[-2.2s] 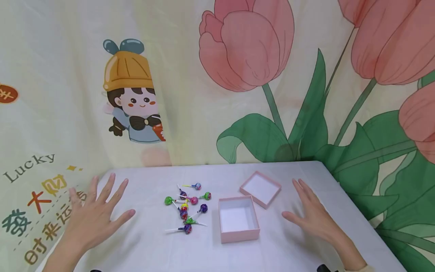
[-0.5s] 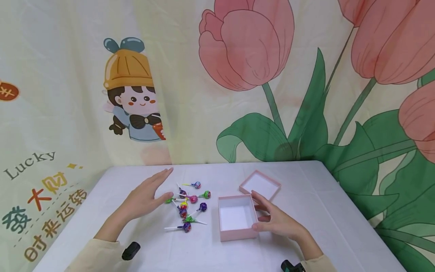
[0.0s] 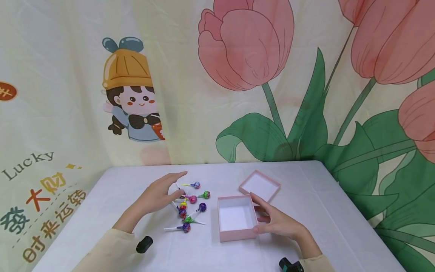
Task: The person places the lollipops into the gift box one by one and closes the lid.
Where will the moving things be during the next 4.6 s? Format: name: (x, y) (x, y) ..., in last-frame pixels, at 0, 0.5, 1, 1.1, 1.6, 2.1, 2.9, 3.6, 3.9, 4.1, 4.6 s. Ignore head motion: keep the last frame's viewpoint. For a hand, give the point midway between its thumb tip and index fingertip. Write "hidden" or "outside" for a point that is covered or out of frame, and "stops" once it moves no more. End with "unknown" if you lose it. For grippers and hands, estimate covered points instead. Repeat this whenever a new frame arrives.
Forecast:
blue lollipop with yellow stick: (196, 185) (196, 185) (196, 185) (196, 185) (196, 184) (197, 184) (200, 181) (212, 182) (217, 183) (222, 186) (234, 192)
left hand: (176, 181) (179, 179) (187, 178) (187, 178) (188, 183) (188, 184) (192, 181) (204, 182) (209, 184) (213, 186) (225, 192)

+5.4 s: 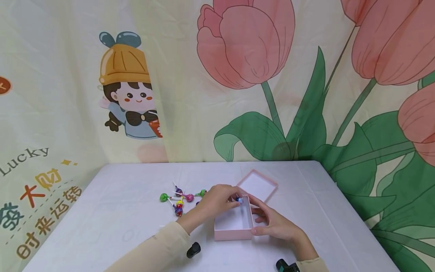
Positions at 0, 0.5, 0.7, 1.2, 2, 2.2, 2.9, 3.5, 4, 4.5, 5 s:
left hand: (230, 199) (231, 202) (231, 204) (232, 205) (232, 205) (232, 205) (220, 194) (197, 184) (193, 185) (195, 187) (194, 190)

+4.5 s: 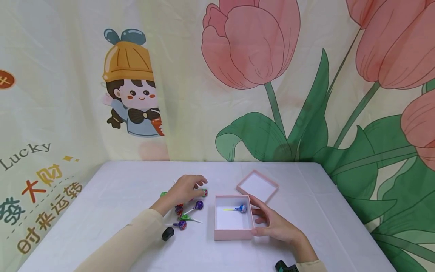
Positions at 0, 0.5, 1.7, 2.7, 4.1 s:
green lollipop: (204, 193) (204, 192) (204, 191) (211, 186) (233, 196)
left hand: (196, 187) (195, 189) (195, 190) (202, 186) (224, 195)

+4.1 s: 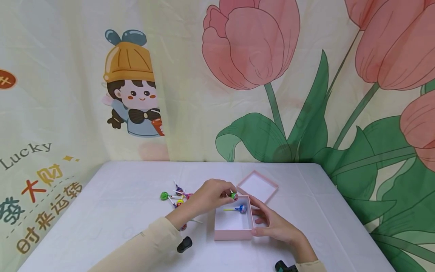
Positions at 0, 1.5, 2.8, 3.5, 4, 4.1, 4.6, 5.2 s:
green lollipop: (233, 196) (240, 206) (242, 210) (243, 212) stops
left hand: (224, 196) (231, 206) (233, 211) (233, 211) (234, 212) (234, 212) (233, 210) (209, 187)

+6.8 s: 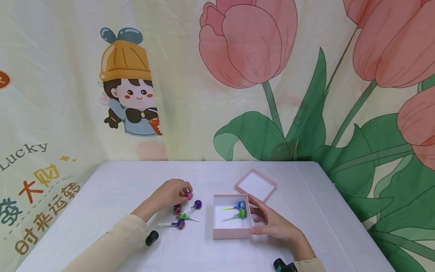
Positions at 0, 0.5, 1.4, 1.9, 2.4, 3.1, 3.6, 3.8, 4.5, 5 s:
pink lollipop: (188, 195) (190, 194) (200, 188) (208, 188) (218, 191) (234, 198) (241, 207) (242, 210) (242, 217) (243, 219)
left hand: (179, 195) (181, 193) (191, 188) (200, 189) (209, 191) (225, 198) (231, 207) (232, 210) (232, 216) (232, 217)

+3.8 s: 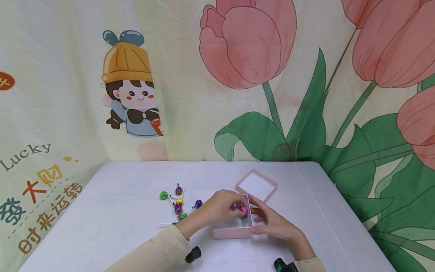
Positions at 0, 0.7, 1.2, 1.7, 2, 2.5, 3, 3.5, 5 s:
pink lollipop: (243, 210) (243, 216) (243, 219) stops
left hand: (232, 210) (232, 215) (232, 216) (233, 217) (232, 216) (223, 202) (202, 192) (189, 197) (192, 203)

